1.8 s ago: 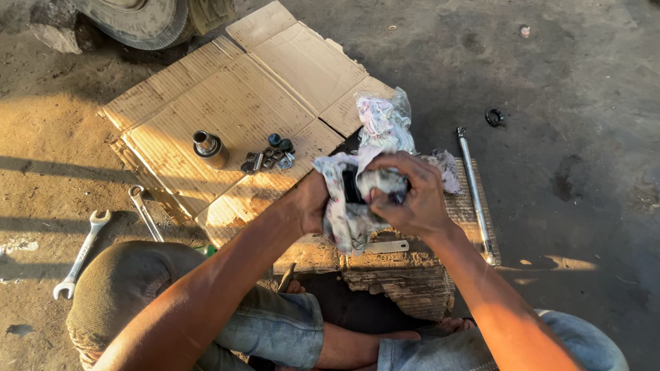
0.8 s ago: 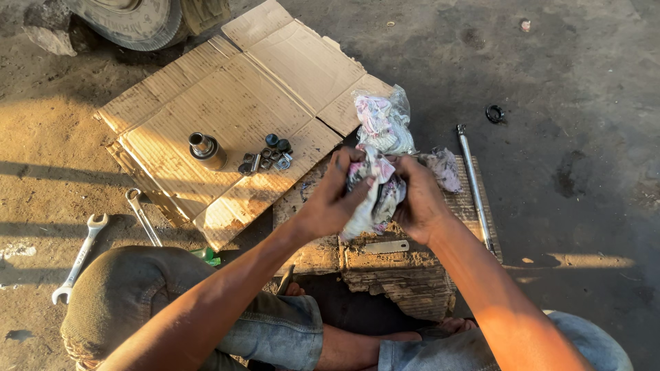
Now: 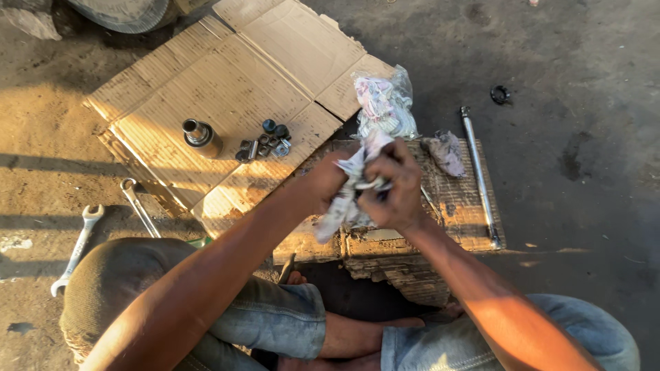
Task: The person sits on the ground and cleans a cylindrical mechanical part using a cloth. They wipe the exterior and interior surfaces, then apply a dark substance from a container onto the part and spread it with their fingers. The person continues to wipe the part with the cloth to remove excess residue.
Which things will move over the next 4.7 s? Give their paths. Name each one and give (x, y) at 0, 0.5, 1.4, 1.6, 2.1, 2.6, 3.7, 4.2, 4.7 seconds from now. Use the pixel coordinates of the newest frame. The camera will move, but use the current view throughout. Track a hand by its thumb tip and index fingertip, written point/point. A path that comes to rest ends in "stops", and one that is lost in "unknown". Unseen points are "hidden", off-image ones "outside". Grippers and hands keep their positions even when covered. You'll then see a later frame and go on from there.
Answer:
black ribbed rubber boot: (369, 191) (359, 181) (341, 161) (345, 171) (356, 162) (377, 185) (374, 192) (367, 204) (373, 196)
stained white cloth: (351, 188) (374, 182) (347, 182) (335, 180) (363, 183) (354, 184) (354, 189) (349, 192) (358, 185)
left hand: (368, 152)/(379, 168) (370, 164)/(371, 159) (322, 127)/(354, 139) (331, 137)/(365, 149) (340, 151)/(332, 128) (349, 151)/(349, 140) (348, 167)/(341, 156) (353, 162)/(362, 155) (349, 171)/(354, 174)
right hand: (366, 186)/(377, 183) (385, 169)/(380, 167) (408, 147)/(407, 152) (366, 179)/(366, 166) (430, 133)/(418, 139) (386, 153)/(379, 162) (375, 159)/(369, 167) (366, 177)/(365, 187) (379, 158)/(366, 167)

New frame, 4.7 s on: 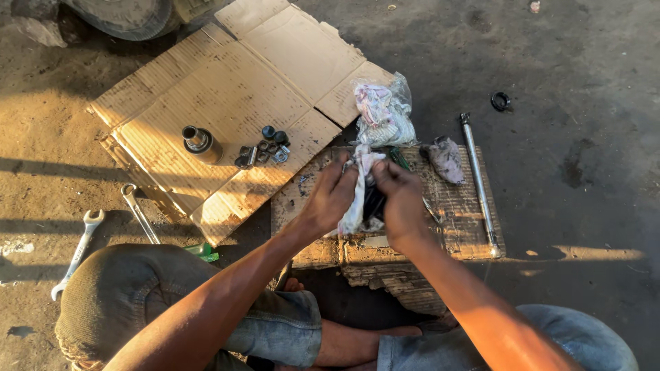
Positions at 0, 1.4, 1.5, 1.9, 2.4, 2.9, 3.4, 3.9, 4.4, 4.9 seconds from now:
black ribbed rubber boot: (372, 200) (362, 200) (361, 201) (367, 199) (381, 181) (379, 195) (377, 208) (381, 213) (385, 218) (372, 203)
stained white cloth: (358, 189) (342, 207) (343, 208) (353, 201) (357, 184) (354, 202) (364, 196) (342, 212) (374, 198) (355, 193)
left hand: (349, 175)/(354, 178) (348, 172)/(365, 182) (351, 171)/(371, 181) (342, 171)/(349, 166) (337, 156)/(347, 145) (354, 167)/(366, 177) (359, 186)/(361, 176) (351, 175)/(369, 191) (362, 218)/(367, 198) (350, 174)/(361, 174)
right hand: (377, 163)/(364, 172) (360, 203)/(363, 196) (364, 203)/(363, 191) (422, 145)/(401, 146) (367, 190)/(365, 166) (366, 211)/(371, 186) (377, 181)/(360, 183) (347, 237)/(347, 210) (392, 176)/(362, 178) (393, 170)/(386, 175)

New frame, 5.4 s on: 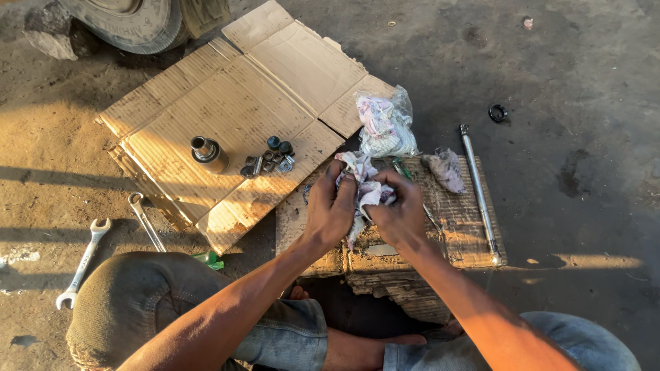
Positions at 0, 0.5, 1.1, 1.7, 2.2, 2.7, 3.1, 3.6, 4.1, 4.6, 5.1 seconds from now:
black ribbed rubber boot: (375, 211) (376, 211) (381, 203) (378, 214) (366, 204) (379, 215) (369, 207) (373, 215) (353, 192) (359, 196) (369, 206)
stained white cloth: (364, 190) (369, 187) (364, 187) (365, 190) (359, 187) (366, 191) (362, 187) (362, 192) (345, 189) (357, 187) (357, 201)
left hand: (348, 177)/(353, 179) (355, 180)/(361, 182) (353, 184)/(359, 186) (358, 195)/(362, 191) (343, 181)/(352, 180) (356, 201)/(361, 188) (352, 191)/(347, 196) (357, 203)/(358, 190) (323, 167)/(349, 178) (348, 170)/(333, 164) (347, 183)/(361, 200)
right hand: (370, 207)/(367, 194) (378, 182)/(375, 179) (389, 174)/(375, 172) (374, 184)/(369, 181) (376, 191)/(366, 182) (376, 186)/(367, 178) (378, 199)/(367, 188) (375, 186)/(367, 183) (369, 201)/(361, 180) (375, 194)/(369, 180) (362, 203)/(358, 192)

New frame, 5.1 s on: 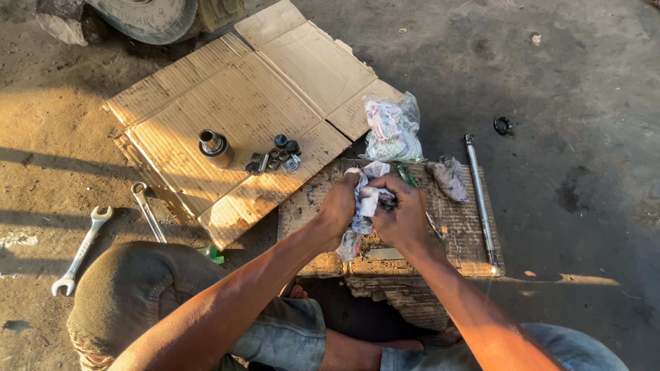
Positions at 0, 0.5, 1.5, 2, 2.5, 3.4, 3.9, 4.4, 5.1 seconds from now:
black ribbed rubber boot: (376, 206) (384, 216) (378, 212) (377, 204) (376, 197) (376, 206) (364, 189) (377, 217) (359, 213)
stained white cloth: (365, 201) (372, 198) (372, 198) (368, 194) (367, 187) (369, 181) (366, 176) (373, 183) (369, 177)
left hand: (356, 182)/(368, 200) (362, 194)/(360, 192) (360, 181)/(355, 174) (359, 174)/(372, 185) (354, 168)/(344, 161) (360, 185)/(362, 184) (342, 166)/(370, 173) (364, 181)/(377, 186) (354, 185)/(357, 186)
right hand: (370, 203)/(366, 192) (386, 191)/(376, 180) (390, 193)/(380, 176) (378, 193)/(372, 185) (393, 171)/(384, 169) (395, 184)/(384, 177) (382, 201)/(384, 185) (384, 192)/(382, 181) (371, 201)/(365, 190)

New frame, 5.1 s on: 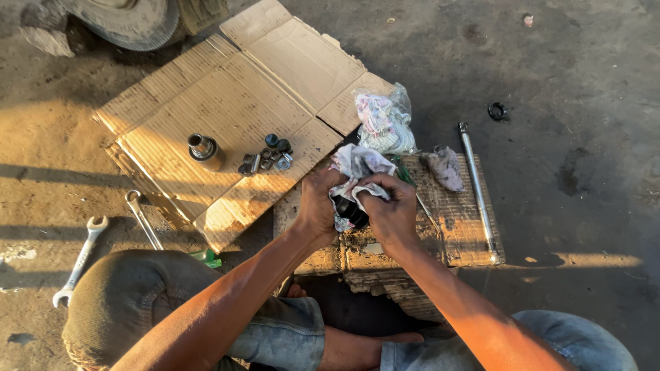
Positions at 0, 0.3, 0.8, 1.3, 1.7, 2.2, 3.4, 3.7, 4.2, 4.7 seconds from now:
black ribbed rubber boot: (352, 211) (355, 216) (351, 204) (354, 212) (345, 210) (345, 192) (337, 167) (344, 165) (381, 168) (358, 188)
stained white cloth: (359, 174) (359, 178) (357, 175) (359, 182) (357, 179) (353, 189) (365, 196) (339, 215) (344, 195) (393, 199)
left hand: (344, 183)/(347, 184) (344, 187)/(351, 189) (334, 174)/(355, 169) (345, 177)/(363, 178) (343, 177)/(351, 178) (326, 167)/(342, 166) (324, 147)/(332, 148) (325, 153)/(363, 160) (308, 150)/(319, 152) (367, 230)/(383, 178)
right hand: (363, 198)/(356, 188) (366, 188)/(358, 186) (362, 188)/(359, 183) (369, 187)/(362, 179) (357, 191)/(353, 189) (366, 204)/(356, 178) (411, 176)/(399, 149) (361, 188)/(367, 150) (355, 201)/(393, 132) (384, 215)/(377, 143)

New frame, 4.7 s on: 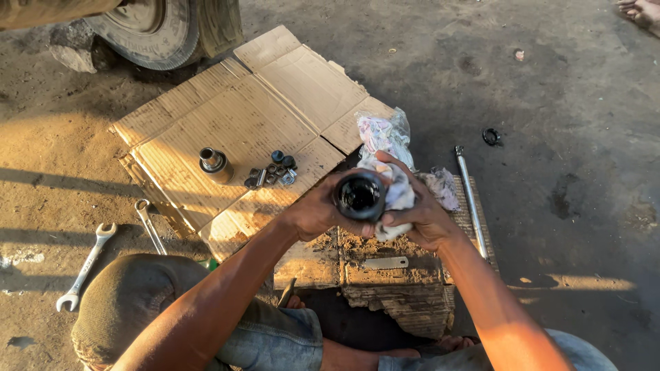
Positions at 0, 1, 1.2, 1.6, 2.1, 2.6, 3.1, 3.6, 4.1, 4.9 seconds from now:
black ribbed rubber boot: (360, 196) (352, 185) (358, 195) (364, 191) (360, 198) (361, 200) (358, 200) (363, 207) (354, 194) (355, 202)
stained white cloth: (394, 196) (461, 244) stops
left hand: (368, 236)/(384, 188) (368, 217)/(367, 155) (373, 232)/(380, 164) (366, 213)/(377, 175) (368, 223)/(378, 185) (369, 228)/(388, 183) (361, 225)/(375, 191) (370, 233)/(380, 197) (365, 221)/(371, 184) (359, 225)/(370, 188)
right hand: (384, 221)/(378, 155) (395, 201)/(393, 173) (380, 194)/(372, 166) (384, 191)/(374, 169) (381, 195)/(378, 178) (380, 194)/(378, 176) (377, 195)/(382, 179) (375, 200)/(381, 181) (374, 207)/(377, 177) (381, 208)/(357, 198)

